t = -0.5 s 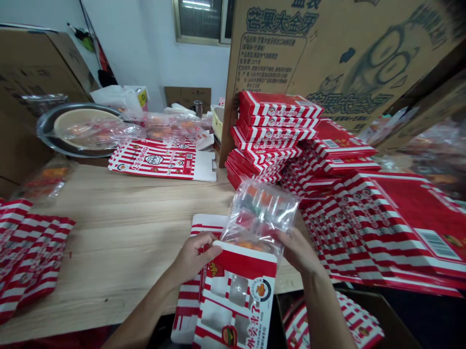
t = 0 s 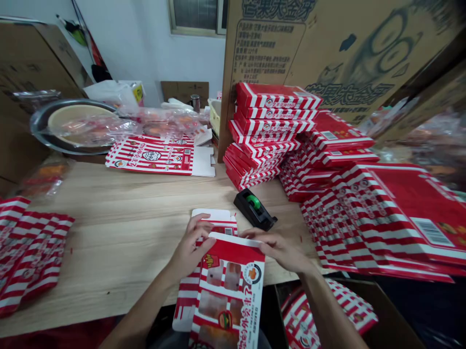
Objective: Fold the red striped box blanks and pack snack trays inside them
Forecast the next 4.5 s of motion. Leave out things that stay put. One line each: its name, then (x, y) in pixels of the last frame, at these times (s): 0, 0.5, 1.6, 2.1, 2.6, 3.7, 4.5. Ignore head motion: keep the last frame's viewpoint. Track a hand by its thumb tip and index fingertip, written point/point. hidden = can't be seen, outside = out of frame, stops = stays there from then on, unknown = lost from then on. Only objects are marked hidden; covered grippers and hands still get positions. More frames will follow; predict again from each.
red striped window box: (227, 299) (158, 261) (138, 252) stops
red striped window box: (191, 276) (191, 276) (217, 285) (211, 281) (228, 270) (226, 269) (227, 291)
clear wrapped snack tray: (224, 296) (154, 262) (136, 252) stops
left hand: (212, 237)/(207, 246) (145, 207)/(139, 210) (244, 243)/(228, 250) (250, 250)/(226, 255) (231, 268)/(201, 223) unknown
right hand: (259, 244)/(249, 251) (248, 227)/(242, 224) (232, 261)/(241, 240) unknown

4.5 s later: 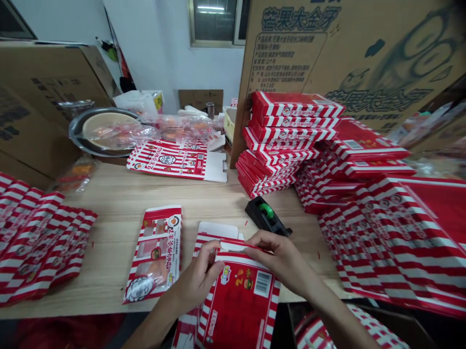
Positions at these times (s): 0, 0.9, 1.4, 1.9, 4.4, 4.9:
red striped window box: (239, 302) (234, 307) (213, 291) (200, 283) hidden (213, 260)
clear wrapped snack tray: hidden hidden hidden hidden (186, 144) (234, 175)
left hand: (219, 261)/(222, 242) (206, 260)/(213, 252) (187, 237)/(191, 235) (202, 220)/(206, 224) (161, 140)/(174, 140) (198, 162)/(206, 162)
right hand: (245, 248)/(247, 253) (262, 266)/(257, 262) (294, 229)/(287, 227) (291, 239)/(290, 244) unknown

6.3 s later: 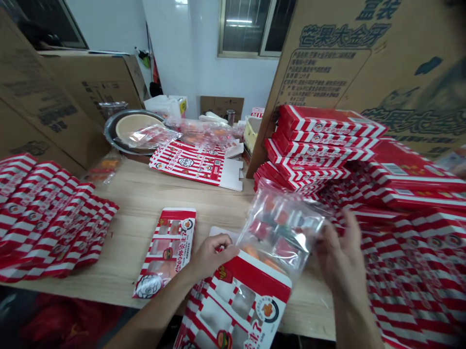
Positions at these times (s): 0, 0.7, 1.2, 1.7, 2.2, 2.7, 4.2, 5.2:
red striped window box: (237, 308) (187, 273) (151, 246) stops
red striped window box: (195, 296) (195, 296) (226, 297) (221, 308) (227, 313) (243, 307) (260, 334) (254, 340)
clear wrapped snack tray: (256, 244) (181, 275) (149, 246) stops
left hand: (235, 247)/(227, 255) (182, 207)/(179, 218) (235, 245)/(235, 246) (241, 248)/(233, 248) (268, 272)/(242, 268) (265, 253)/(260, 255) (244, 273)/(246, 269) (235, 276)/(244, 274)

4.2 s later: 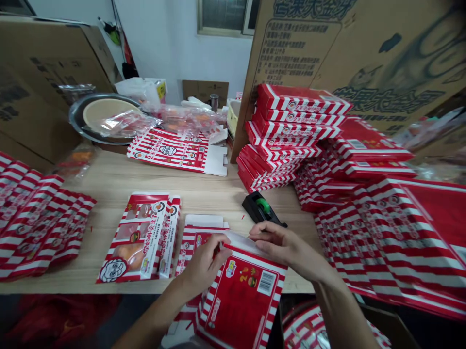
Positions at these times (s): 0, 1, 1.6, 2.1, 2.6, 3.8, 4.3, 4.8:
red striped window box: (240, 296) (237, 302) (208, 275) (204, 276) (219, 298) (227, 223) stops
clear wrapped snack tray: (129, 123) (129, 123) (129, 123) (129, 123) (129, 123) (127, 120) (139, 115) hidden
left hand: (225, 247)/(227, 244) (217, 250)/(225, 248) (195, 207)/(200, 210) (220, 209)/(223, 216) (254, 230)/(257, 238) (124, 124)/(118, 117) (129, 98)/(127, 99) unknown
right hand: (254, 243)/(256, 240) (260, 252)/(254, 251) (295, 221)/(290, 220) (286, 232)/(285, 237) (272, 267)/(283, 276) unknown

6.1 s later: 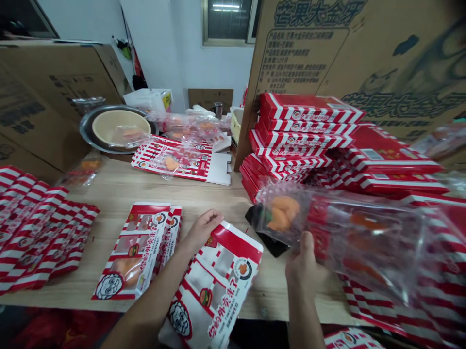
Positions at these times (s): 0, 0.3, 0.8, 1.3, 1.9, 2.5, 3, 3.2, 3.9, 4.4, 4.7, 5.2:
red striped window box: (215, 286) (223, 301) (234, 321) (229, 321) (249, 270) (222, 307) (222, 324) (224, 330) (228, 336) (225, 326) (207, 308) (223, 319)
clear wrapped snack tray: (339, 231) (268, 222) (271, 230) (223, 330) hidden hidden hidden hidden hidden hidden hidden hidden
left hand: (225, 217)/(223, 222) (218, 226)/(218, 229) (233, 248)/(219, 262) (224, 244)/(219, 252) (260, 307)/(250, 243) (197, 255)/(207, 264) (210, 262)/(216, 259) (211, 264)/(216, 270) (214, 280)/(216, 277) (210, 262)/(210, 265) (206, 245)/(205, 250) (233, 252)/(231, 258)
right hand: (302, 230)/(309, 225) (269, 230)/(267, 224) (301, 216)/(302, 196) (265, 296)/(253, 296) (257, 253)/(260, 258) (252, 271)/(246, 276) (245, 274)/(250, 281) (239, 273)/(244, 269) (253, 274)/(248, 285) (286, 260)/(275, 249) (293, 243)/(288, 246) (291, 265)/(282, 242)

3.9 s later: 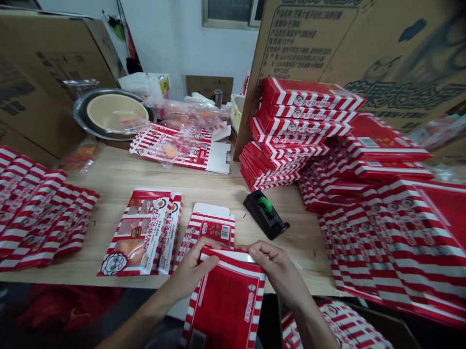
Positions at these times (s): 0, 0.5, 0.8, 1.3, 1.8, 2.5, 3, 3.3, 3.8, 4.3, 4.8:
red striped window box: (137, 233) (137, 233) (137, 233) (137, 233) (137, 233) (134, 233) (201, 243) (210, 277) (213, 291) (219, 299) (226, 312)
red striped window box: (227, 302) (226, 295) (210, 279) (225, 287) (232, 303) (202, 267) (207, 223) stops
left hand: (215, 256)/(217, 254) (211, 240)/(211, 243) (207, 225)/(207, 230) (233, 230)/(232, 236) (242, 248)/(241, 252) (161, 221)/(151, 203) (177, 231)/(165, 194) (194, 238)/(195, 219) (198, 234)/(205, 229) (205, 238)/(210, 241) (218, 253)/(223, 250)
right hand: (252, 249)/(246, 260) (282, 238)/(272, 230) (289, 225)/(283, 228) (286, 242)/(279, 223) (248, 259)/(226, 240) (222, 231)/(217, 225) (237, 226)/(245, 202) (242, 235)/(238, 224) (244, 244)/(239, 234) (233, 245)/(236, 245) (230, 256)/(232, 259)

